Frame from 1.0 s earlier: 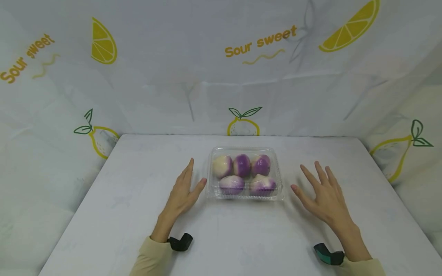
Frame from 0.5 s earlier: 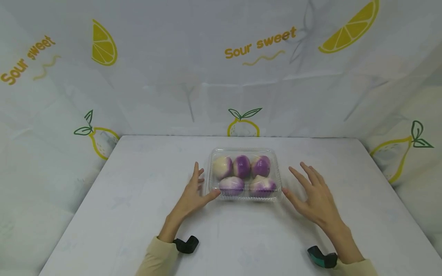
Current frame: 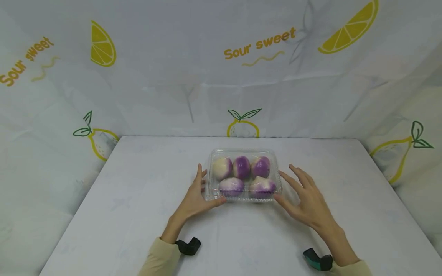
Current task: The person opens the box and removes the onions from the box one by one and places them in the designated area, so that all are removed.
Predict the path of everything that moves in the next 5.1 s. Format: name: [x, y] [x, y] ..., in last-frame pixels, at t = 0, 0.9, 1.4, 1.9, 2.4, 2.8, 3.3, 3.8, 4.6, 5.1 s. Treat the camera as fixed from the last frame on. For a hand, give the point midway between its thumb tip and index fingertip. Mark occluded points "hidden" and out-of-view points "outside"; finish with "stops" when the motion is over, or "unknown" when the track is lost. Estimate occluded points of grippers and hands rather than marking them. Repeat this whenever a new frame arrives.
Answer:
right hand: [284, 187] [276, 194] [277, 195] [278, 195] [271, 195] [262, 193] [252, 194] [242, 193] [239, 191] [237, 194]

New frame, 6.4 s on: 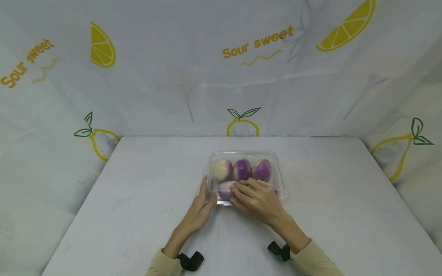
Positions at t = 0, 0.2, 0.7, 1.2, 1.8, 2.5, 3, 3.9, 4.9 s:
purple and white onion: [267, 189] [267, 189] hidden hidden hidden [264, 204] stops
purple and white onion: [262, 170] [262, 170] [261, 168] [262, 173] [262, 176] [262, 180] stops
purple and white onion: [242, 169] [242, 169] [242, 169] [242, 174] [242, 181] stops
left hand: [215, 186] [214, 186] [218, 187] [221, 191] [226, 192] [223, 195] [223, 195] unknown
right hand: [235, 192] [235, 192] [239, 191] [237, 194] [238, 189] [263, 164] [273, 155] [286, 143] [279, 158]

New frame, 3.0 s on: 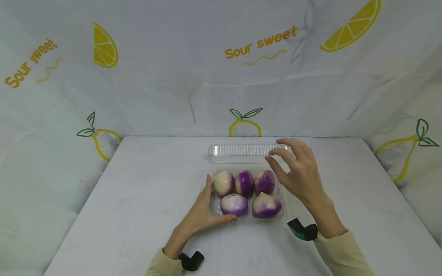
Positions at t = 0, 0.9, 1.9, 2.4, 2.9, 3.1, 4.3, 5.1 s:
right hand: [276, 157] [289, 144] [282, 158] [282, 163] [282, 167] [282, 167] [273, 185] [270, 211]

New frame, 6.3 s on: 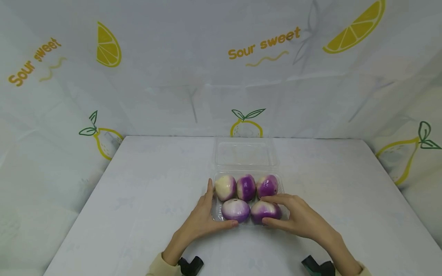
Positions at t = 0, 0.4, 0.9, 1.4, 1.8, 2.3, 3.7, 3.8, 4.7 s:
purple and white onion: [266, 212] [266, 212] [278, 195] [296, 181] [305, 176] [303, 174] [302, 179] stops
right hand: [266, 213] [266, 214] [283, 199] [303, 185] [311, 180] [309, 178] [302, 177] [297, 177] [269, 190]

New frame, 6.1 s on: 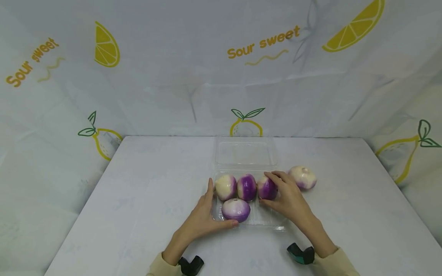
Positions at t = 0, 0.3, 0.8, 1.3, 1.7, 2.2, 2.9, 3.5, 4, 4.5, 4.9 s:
purple and white onion: [267, 187] [268, 186] [275, 182] [287, 175] [297, 175] [307, 172] [328, 170] [333, 176] [333, 178] stops
right hand: [269, 188] [271, 188] [278, 182] [289, 177] [300, 175] [311, 171] [333, 170] [340, 175] [339, 178] stops

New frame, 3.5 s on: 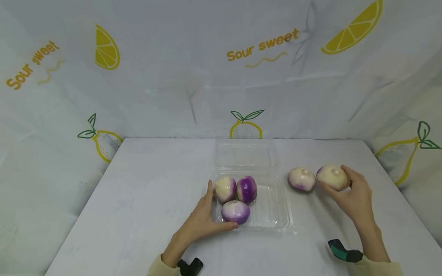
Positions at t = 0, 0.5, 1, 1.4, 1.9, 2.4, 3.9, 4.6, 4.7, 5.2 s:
right hand: [339, 177] [339, 179] [338, 181] [337, 182] [336, 181] [336, 178] [259, 185] [246, 188] [247, 188] [255, 189]

